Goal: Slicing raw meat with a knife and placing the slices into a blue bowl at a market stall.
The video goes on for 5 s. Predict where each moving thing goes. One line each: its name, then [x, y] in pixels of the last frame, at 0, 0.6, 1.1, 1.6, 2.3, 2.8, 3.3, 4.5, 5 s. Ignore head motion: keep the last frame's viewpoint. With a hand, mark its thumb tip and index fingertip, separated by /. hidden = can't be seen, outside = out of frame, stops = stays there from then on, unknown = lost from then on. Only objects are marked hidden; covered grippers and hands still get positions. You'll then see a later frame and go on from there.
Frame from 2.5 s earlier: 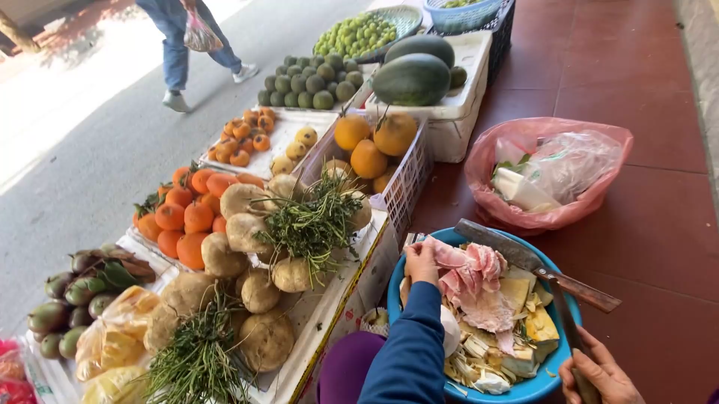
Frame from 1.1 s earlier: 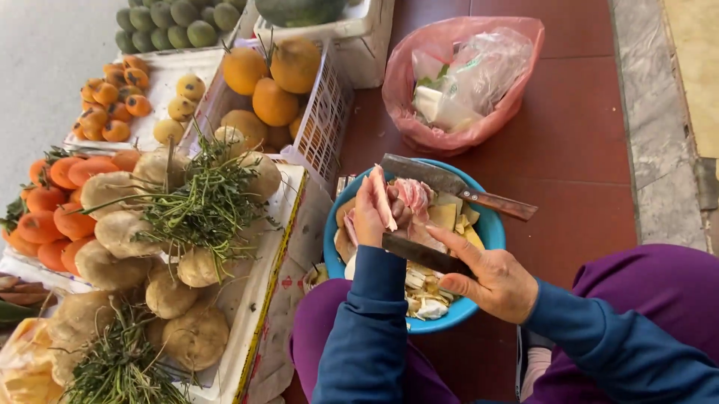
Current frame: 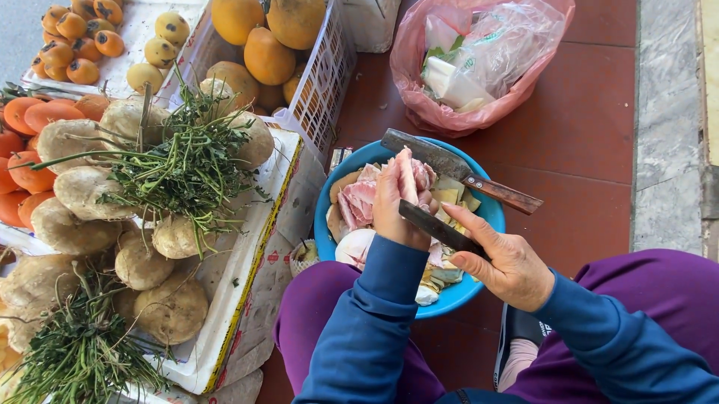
narrow knife with wooden handle: [452, 237] [454, 225] [457, 201] [504, 195] [520, 188] [491, 207] [444, 265] [455, 262] [455, 262]
pink pomelo segment: [407, 180] [437, 187] [450, 207] [458, 214] [464, 208] [430, 193] [379, 185] [424, 179] [425, 172]
left hand: [390, 156]/[412, 172] [432, 165]/[435, 170] [445, 173]/[448, 177] [454, 184]/[467, 169] [462, 191]/[464, 182] [429, 172]/[428, 167] [330, 174]/[360, 152] [389, 164]/[411, 140] [412, 156]/[407, 136]
right hand: [453, 256]/[446, 207] [451, 242]/[451, 189] [478, 227]/[462, 193] [513, 190]/[486, 168] [535, 181]/[499, 160] [490, 179]/[480, 169] [431, 255]/[441, 247] [444, 189]/[442, 189] [437, 193]/[433, 193]

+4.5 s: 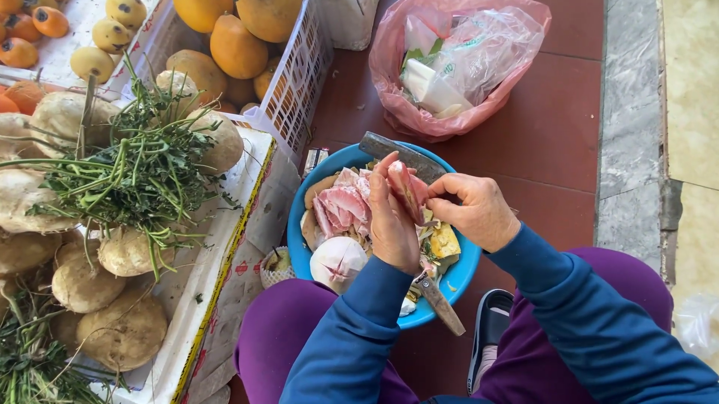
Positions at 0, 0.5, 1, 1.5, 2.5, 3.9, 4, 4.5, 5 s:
pink pomelo segment: [406, 192] [407, 184] [393, 180] [390, 190] [403, 198] [408, 194] [397, 205] [413, 211] [376, 206]
left hand: [371, 178]/[393, 150] [395, 168]/[389, 146] [374, 165]/[370, 146] [371, 163]/[381, 150] [389, 183]/[393, 170] [405, 207]/[396, 175] [381, 188]/[378, 171] [399, 176]/[409, 184] [352, 180]/[380, 169]
right hand: [425, 202]/[424, 202] [418, 205]/[414, 204] [418, 194]/[418, 201] [399, 212]/[412, 217] [425, 205]/[419, 211] [425, 204]/[418, 201] [428, 202]/[420, 198] [431, 190]/[433, 193] [449, 192]/[460, 193]

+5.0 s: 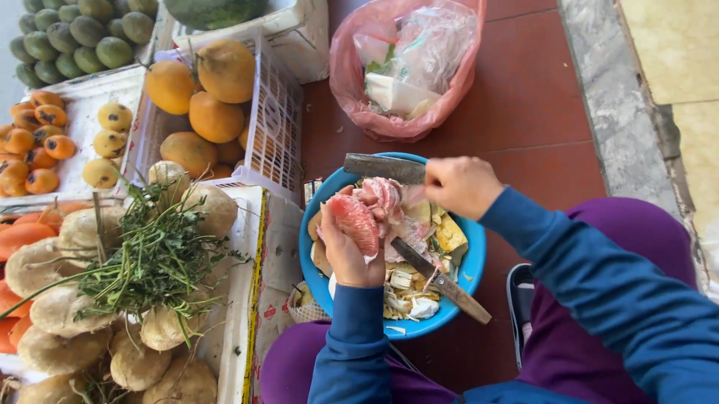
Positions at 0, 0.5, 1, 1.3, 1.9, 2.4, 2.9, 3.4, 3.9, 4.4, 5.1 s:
pink pomelo segment: [355, 223] [355, 211] [379, 209] [394, 216] [395, 219] [388, 215] [399, 220] [399, 225] [400, 223] stops
left hand: [326, 207]/[350, 189] [349, 201]/[334, 189] [370, 202]/[352, 199] [384, 208]/[384, 189] [391, 201]/[391, 196] [404, 205]/[387, 198] [413, 205]/[408, 197] [393, 202]/[394, 198] [396, 201]/[394, 198] [395, 202]/[392, 199] [402, 205]/[395, 194]
right hand: [424, 187]/[436, 185] [388, 233]/[385, 206] [404, 193]/[403, 195] [411, 194]/[409, 198] [410, 197]/[401, 180] [406, 199]/[405, 200] [416, 207]/[413, 206] [409, 210]/[408, 208] stops

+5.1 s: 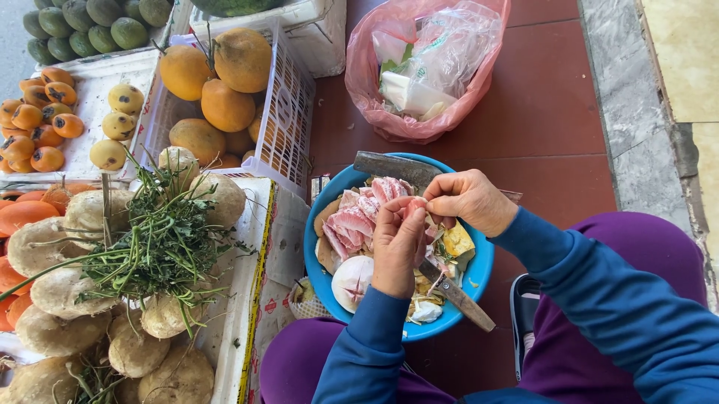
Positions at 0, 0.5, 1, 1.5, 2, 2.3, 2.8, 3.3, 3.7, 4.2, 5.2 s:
pink pomelo segment: [417, 222] [420, 225] [410, 219] [383, 209] [388, 208] [384, 210] [390, 213] [392, 217] [395, 217] [393, 219] [361, 215]
left hand: [421, 208]/[414, 196] [409, 208]/[414, 194] [390, 202]/[410, 192] [348, 204]/[364, 179] [393, 207]/[373, 185] [390, 205]/[363, 184] [378, 207]/[367, 183] [373, 196]/[375, 186] [374, 194]/[374, 183] [381, 195]/[377, 188] [316, 208]/[354, 180]
right hand: [426, 210]/[422, 211] [429, 205]/[423, 208] [434, 206]/[428, 208] [415, 217]/[404, 221] [411, 226]/[412, 223] [407, 233]/[408, 229] [416, 229]/[415, 229] [409, 242]/[410, 241] [422, 209]/[431, 215] [405, 231]/[414, 229] [417, 209]/[439, 209]

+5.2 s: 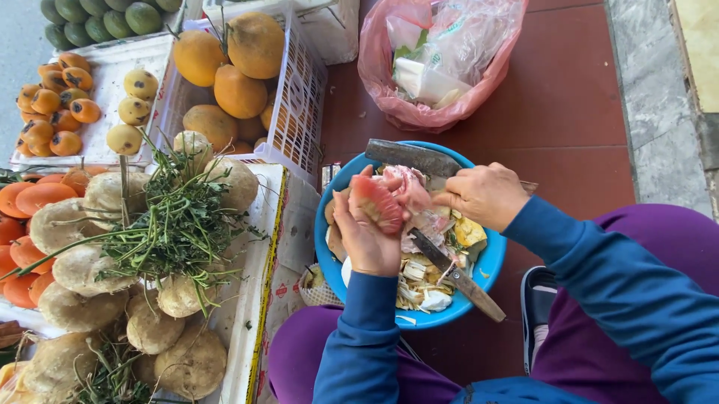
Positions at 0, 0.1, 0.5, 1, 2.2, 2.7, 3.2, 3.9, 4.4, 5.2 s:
pink pomelo segment: [376, 203] [396, 198] [420, 205] [427, 218] [415, 210] [408, 208] [419, 200] [420, 193] [417, 189] [413, 190]
left hand: [332, 195]/[370, 167] [354, 193]/[381, 170] [411, 191]/[403, 177] [418, 201]/[419, 188] [406, 195]/[400, 184] [399, 192]/[389, 182] [425, 203]/[399, 174] [420, 200]/[403, 175] [420, 198]/[395, 171] [407, 200]/[392, 167]
right hand: [434, 198]/[456, 198] [428, 196]/[440, 196] [420, 202]/[421, 197] [437, 207]/[435, 199] [428, 219]/[423, 198] [426, 218]/[427, 210] [439, 209]/[437, 206] [442, 206]/[440, 203] [439, 210]/[438, 209] [459, 181]/[462, 200]

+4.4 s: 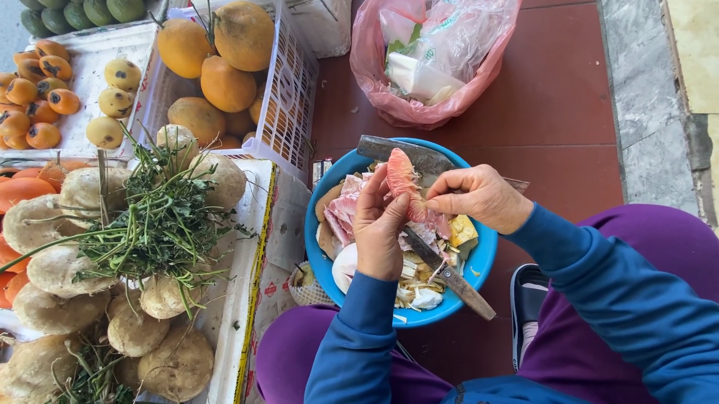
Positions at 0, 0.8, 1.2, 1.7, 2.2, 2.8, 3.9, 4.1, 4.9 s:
narrow knife with wooden handle: [446, 272] [446, 272] [446, 272] [446, 272] [440, 260] [458, 265] [399, 291] [393, 292] [450, 267]
pink pomelo segment: [406, 186] [401, 187] [394, 197] [384, 206] [358, 212] [346, 207] [358, 230] [358, 225] [382, 234]
left hand: [409, 195]/[384, 167] [395, 198]/[380, 163] [378, 203]/[380, 167] [355, 186]/[382, 172] [316, 196]/[345, 173] [308, 189]/[330, 177] [309, 212]/[339, 204] [318, 211]/[346, 202] [347, 200]/[370, 197]
right hand: [427, 207]/[427, 206] [447, 178]/[451, 197] [446, 190]/[439, 192] [434, 204]/[438, 212] [445, 297]/[425, 246] [471, 244]/[460, 289] [412, 306]/[398, 254] [406, 304]/[391, 253] [452, 240]/[431, 198]

